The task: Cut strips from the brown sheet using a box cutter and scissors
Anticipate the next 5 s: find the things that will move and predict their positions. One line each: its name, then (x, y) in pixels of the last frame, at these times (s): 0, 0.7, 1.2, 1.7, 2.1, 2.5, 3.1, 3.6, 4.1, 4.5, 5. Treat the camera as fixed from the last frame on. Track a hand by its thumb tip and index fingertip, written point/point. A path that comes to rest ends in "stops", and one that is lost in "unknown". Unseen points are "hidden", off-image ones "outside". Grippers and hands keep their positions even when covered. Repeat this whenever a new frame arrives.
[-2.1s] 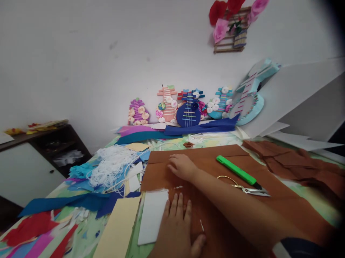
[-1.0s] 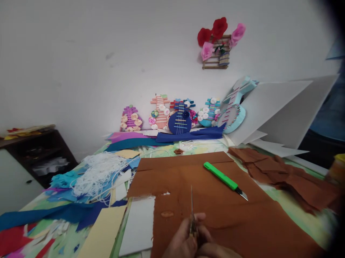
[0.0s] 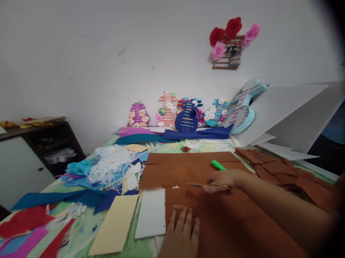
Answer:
gold-handled scissors: (211, 186) (206, 186) (202, 182) (201, 182) (196, 181) (191, 181) (187, 184) (187, 183) (188, 184) (185, 185) (181, 187)
left hand: (198, 235)/(199, 218) (200, 249)/(198, 236) (199, 248)/(198, 237) (196, 247)/(197, 239) (193, 240)/(196, 236) (203, 244)/(199, 236) (202, 248)/(199, 238) (204, 249)/(200, 238) (202, 249)/(199, 239) stops
right hand: (201, 192)/(216, 196) (197, 185)/(210, 199) (197, 188)/(207, 190) (195, 184)/(204, 193) (193, 189)/(202, 188) (185, 184)/(197, 193) (183, 192)/(193, 190) (181, 189)/(196, 188) (182, 190)/(196, 192) (179, 190)/(193, 191) (175, 193)/(188, 194)

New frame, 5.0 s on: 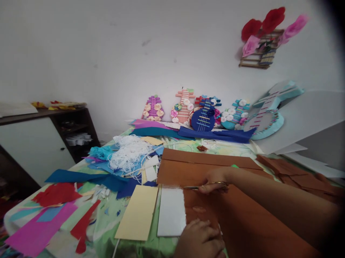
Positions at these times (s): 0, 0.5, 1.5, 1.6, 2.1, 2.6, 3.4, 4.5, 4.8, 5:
gold-handled scissors: (205, 188) (213, 188) (272, 246) (253, 221) (198, 178) (246, 211) (237, 211) (244, 208) (248, 226) (247, 225)
large brown sheet: (225, 202) (225, 202) (225, 202) (225, 202) (225, 202) (225, 202) (225, 202) (229, 209) stops
left hand: (224, 257)/(223, 244) (221, 254)/(218, 241) outside outside outside (212, 212)/(209, 197) (207, 216)/(206, 198) (201, 207)/(205, 209) stops
right hand: (200, 193)/(210, 196) (209, 199)/(208, 192) outside/(278, 254) (249, 235)/(253, 223) (195, 187)/(196, 173) (238, 211)/(239, 223) (221, 194)/(240, 226) (237, 207)/(244, 216) (230, 204)/(250, 243) (229, 202)/(253, 248)

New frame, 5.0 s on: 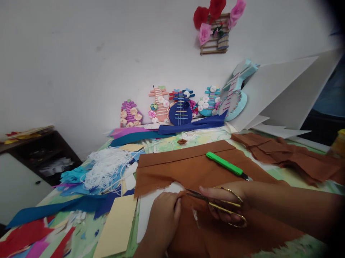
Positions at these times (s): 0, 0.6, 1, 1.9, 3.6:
gold-handled scissors: (215, 203) (214, 204) (215, 208) hidden (260, 206)
left hand: (177, 199)/(182, 199) (176, 201)/(182, 201) (176, 201)/(183, 201) (175, 200)/(181, 198) (173, 196)/(176, 191)

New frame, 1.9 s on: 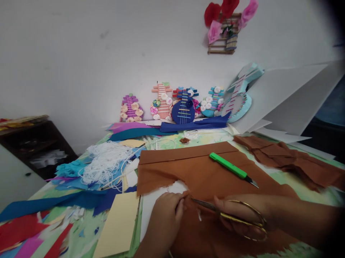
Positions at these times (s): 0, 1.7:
large brown sheet: (211, 191) (225, 190)
left hand: (180, 200)/(187, 198) (181, 196)/(182, 191)

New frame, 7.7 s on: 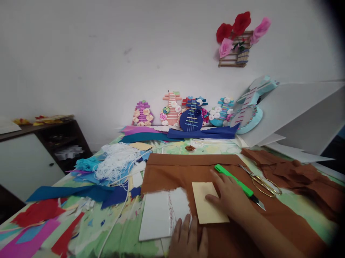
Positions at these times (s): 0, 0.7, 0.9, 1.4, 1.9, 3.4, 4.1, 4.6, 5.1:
green box cutter: (237, 183) (237, 183) (237, 183) (237, 183) (237, 183) (212, 160) (209, 168) (206, 167) (209, 168)
pale yellow rectangular card: (209, 203) (201, 212) (201, 210) (202, 207) stops
left hand: (201, 236)/(204, 228) (188, 174)/(186, 165) (187, 172)/(186, 164) (189, 174)/(186, 163) (192, 217)/(188, 224) (214, 225)/(208, 202) (201, 213)/(205, 201) (196, 210)/(202, 204) unknown
right hand: (207, 196)/(209, 174) (196, 216)/(192, 193) (196, 212)/(193, 190) (195, 210)/(193, 190) (195, 209)/(192, 190) (200, 164)/(202, 165) (193, 178)/(192, 175) (191, 178)/(191, 176) (195, 179)/(193, 178)

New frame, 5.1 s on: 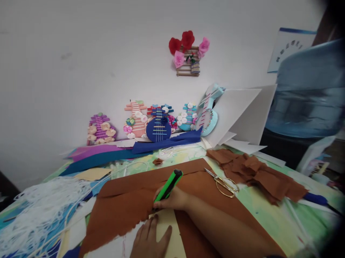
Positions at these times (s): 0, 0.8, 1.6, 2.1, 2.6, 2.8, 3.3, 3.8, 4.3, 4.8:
green box cutter: (168, 188) (169, 189) (170, 187) (170, 184) (173, 182) (171, 183) (173, 182) (175, 179) stops
right hand: (152, 209)/(154, 205) (154, 210)/(156, 206) (156, 210)/(159, 206) (158, 208)/(160, 205) (161, 206)/(163, 203) (162, 208)/(164, 205) (162, 206)/(164, 204) (165, 202)/(166, 201) (165, 202)/(166, 199) (167, 201)/(168, 198)

